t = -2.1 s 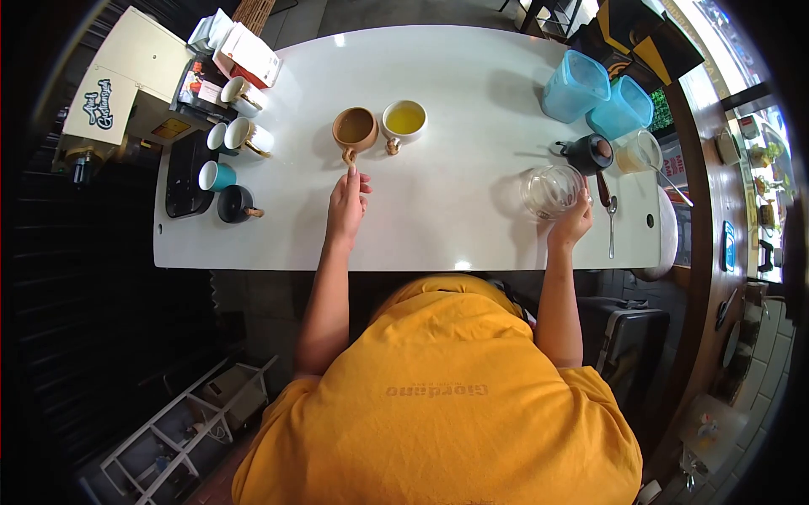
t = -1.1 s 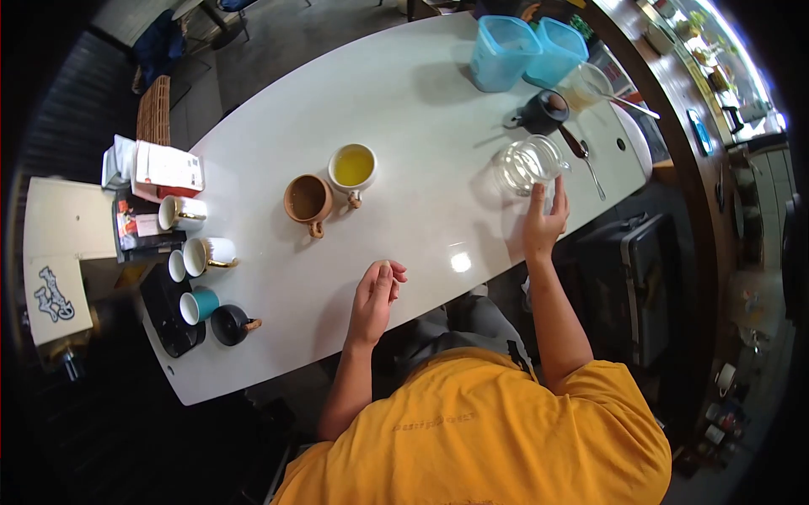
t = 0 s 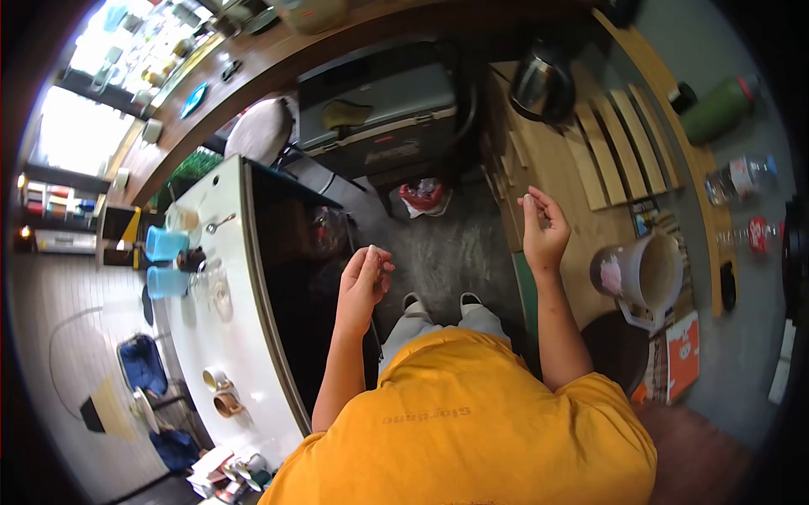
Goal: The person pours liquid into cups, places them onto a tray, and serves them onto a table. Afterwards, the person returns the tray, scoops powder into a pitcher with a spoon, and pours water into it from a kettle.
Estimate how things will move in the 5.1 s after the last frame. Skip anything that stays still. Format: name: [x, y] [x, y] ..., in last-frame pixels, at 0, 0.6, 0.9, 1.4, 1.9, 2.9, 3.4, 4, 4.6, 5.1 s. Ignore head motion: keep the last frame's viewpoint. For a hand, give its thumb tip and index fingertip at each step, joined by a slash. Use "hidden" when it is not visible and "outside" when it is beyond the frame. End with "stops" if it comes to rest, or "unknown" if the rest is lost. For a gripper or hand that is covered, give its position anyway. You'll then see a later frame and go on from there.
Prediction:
round dark brown serving tray: [614, 353] [614, 353] [614, 353] [594, 356] [602, 375] [343, 302] [272, 310] [299, 377] [294, 374] [289, 381]
left hand: [369, 250]/[386, 257] [464, 236]/[464, 247] [547, 308]/[542, 315] [607, 389]/[601, 389] [568, 390]/[564, 390] [245, 354]/[260, 344] [236, 390]/[241, 380] [290, 446]/[300, 436] [284, 446]/[291, 443] [285, 440]/[297, 447]
right hand: [527, 200]/[528, 191] [619, 357]/[620, 352] [620, 403]/[624, 405] [603, 409]/[610, 416] [609, 433]/[613, 434] [405, 338]/[413, 309] [270, 258]/[259, 242] [263, 339]/[248, 335] [258, 340]/[243, 334] [217, 387]/[222, 379]

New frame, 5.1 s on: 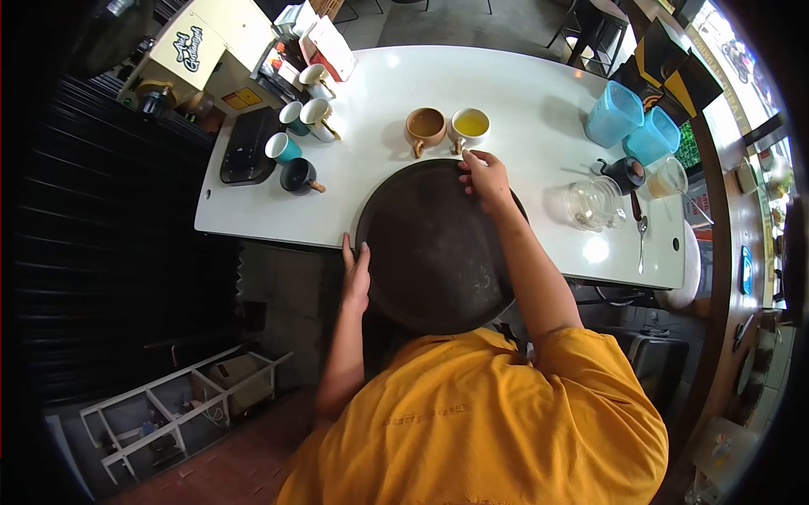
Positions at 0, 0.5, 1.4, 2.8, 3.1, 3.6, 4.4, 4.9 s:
round dark brown serving tray: [439, 246] [440, 246] [446, 238] [443, 240] [444, 237] [450, 227] [459, 219] [457, 218]
white cup with gold handle: [470, 126] [470, 125] [483, 176] [501, 174] stops
brown ceramic cup: [425, 126] [425, 126] [425, 126] [425, 124] [412, 129] [424, 198] [421, 208] [421, 208]
left hand: [364, 244]/[346, 236] [356, 277]/[362, 277] [369, 264]/[372, 266] [379, 284]/[376, 272] [380, 280]/[380, 280] [379, 259]/[378, 260] [377, 238]/[376, 237] [386, 235]/[372, 229]
right hand: [466, 153]/[471, 154] [455, 132]/[448, 140] [489, 194]/[485, 210] [412, 136]/[405, 146] [409, 148]/[404, 164] [432, 216]/[432, 235] [493, 205]/[496, 206] [530, 188]/[534, 175]

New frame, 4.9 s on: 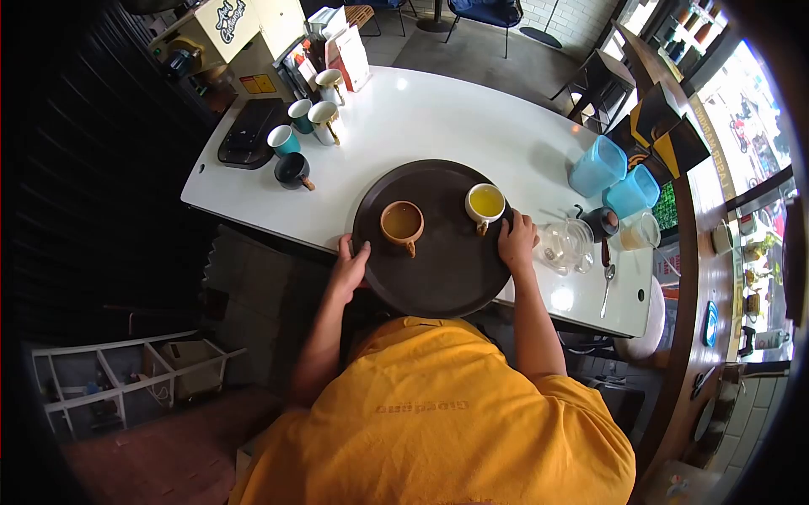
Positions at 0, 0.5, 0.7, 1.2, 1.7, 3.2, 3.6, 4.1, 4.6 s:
round dark brown serving tray: [434, 239] [434, 241] [431, 249] [341, 285] [197, 325] [124, 173] [141, 137] [169, 96] [194, 66]
white cup with gold handle: [485, 203] [481, 201] [480, 205] [417, 217] [261, 251] [172, 149] [189, 133] [206, 118] [207, 101]
brown ceramic cup: [402, 222] [397, 226] [388, 236] [295, 278] [180, 322] [119, 173] [139, 129] [173, 83] [205, 52]
left hand: [364, 242]/[351, 234] [364, 249]/[347, 239] [355, 262]/[333, 252] [270, 312]/[252, 300] [169, 351]/[164, 344] [109, 184]/[111, 180] [132, 135]/[137, 130] [169, 81]/[177, 76] [205, 47]/[215, 44]
right hand: [507, 222]/[513, 211] [511, 217]/[514, 210] [512, 220]/[513, 213] [435, 235]/[429, 226] [237, 272]/[241, 265] [145, 148]/[152, 145] [152, 132]/[161, 130] [169, 111]/[177, 108] [178, 88]/[183, 89]

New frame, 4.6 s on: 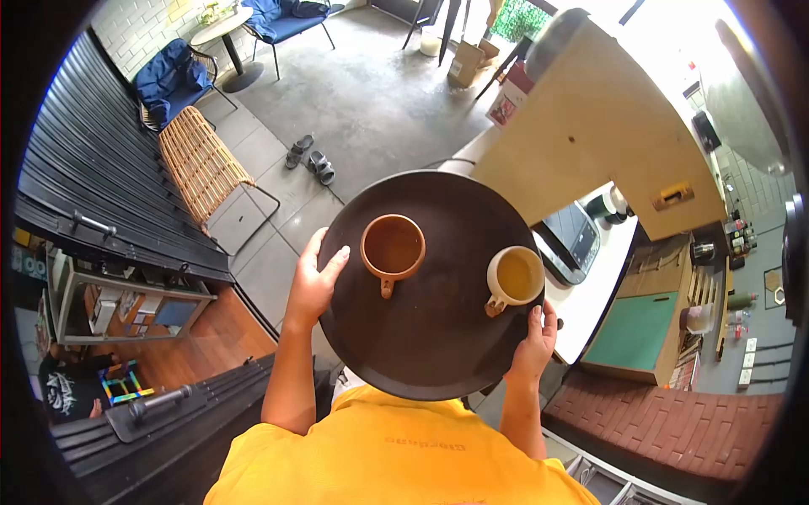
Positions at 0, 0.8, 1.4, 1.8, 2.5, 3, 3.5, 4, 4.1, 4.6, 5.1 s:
round dark brown serving tray: [431, 285] [331, 142] [302, 65] [344, 24] outside outside outside outside outside [211, 11] [194, 26]
white cup with gold handle: [516, 276] [404, 135] [358, 53] [387, 19] outside outside outside outside outside outside [208, 10]
brown ceramic cup: [392, 247] [296, 118] [284, 54] [321, 16] outside outside outside outside outside [200, 17] [182, 32]
left hand: [346, 249]/[335, 229] [258, 125]/[262, 130] [253, 64]/[266, 64] [296, 28]/[309, 29] [309, 0]/outside outside outside outside outside/[235, 0] [198, 19]/[200, 20] [184, 29]/[185, 32]
right hand: [540, 307]/[537, 296] [431, 151]/[427, 147] [380, 63]/[380, 63] [400, 18]/[403, 19] outside outside outside outside outside outside [210, 6]/[211, 9]

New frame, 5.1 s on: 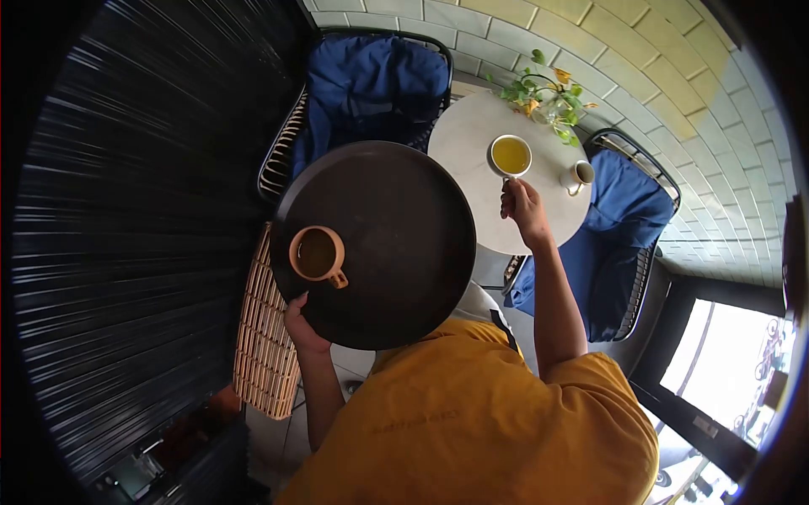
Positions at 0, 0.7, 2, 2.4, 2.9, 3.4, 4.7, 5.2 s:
round dark brown serving tray: [373, 245] [350, 218] [369, 205] [427, 223] [495, 225] [400, 180] [385, 208] [440, 209]
white cup with gold handle: [509, 157] [457, 141] stops
brown ceramic cup: [316, 254] [294, 243] [321, 203] [380, 207] [500, 202] [569, 211] [514, 215] [515, 217]
left hand: [303, 296]/[313, 277] [301, 284]/[307, 264] [297, 241]/[313, 226] [349, 240]/[374, 234] [418, 222]/[442, 222] [329, 210]/[350, 199] [315, 258]/[332, 238] [356, 234]/[378, 221]
right hand: [513, 179]/[501, 192] [463, 151]/[459, 163] [472, 158]/[469, 161] [402, 250]/[401, 250] [506, 231]/[486, 247] [566, 229]/[550, 239] [513, 229]/[504, 235] [537, 247]/[528, 253]

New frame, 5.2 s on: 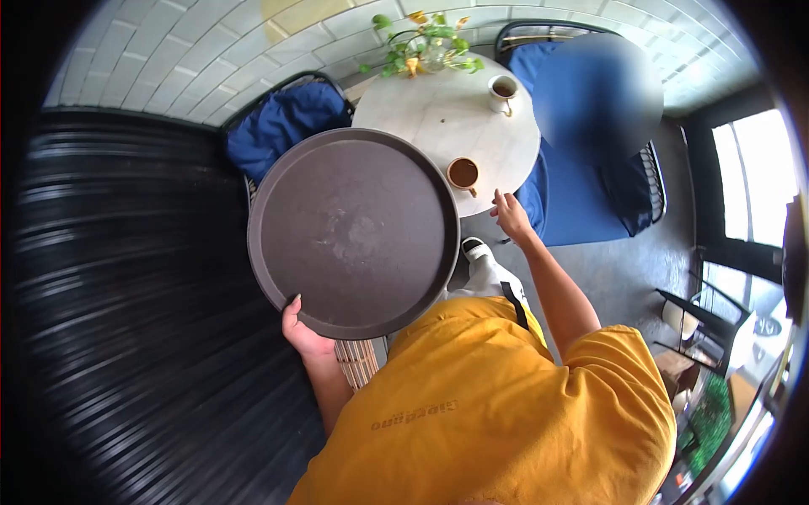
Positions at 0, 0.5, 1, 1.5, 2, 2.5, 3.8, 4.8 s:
round dark brown serving tray: [354, 234] [427, 298] [548, 456] outside outside outside outside outside
left hand: [295, 299]/[309, 277] [333, 304]/[358, 284] [510, 428]/[528, 413] outside outside outside outside outside
right hand: [496, 192]/[496, 201] [535, 326]/[511, 304] [543, 493]/[541, 479] outside outside outside outside outside

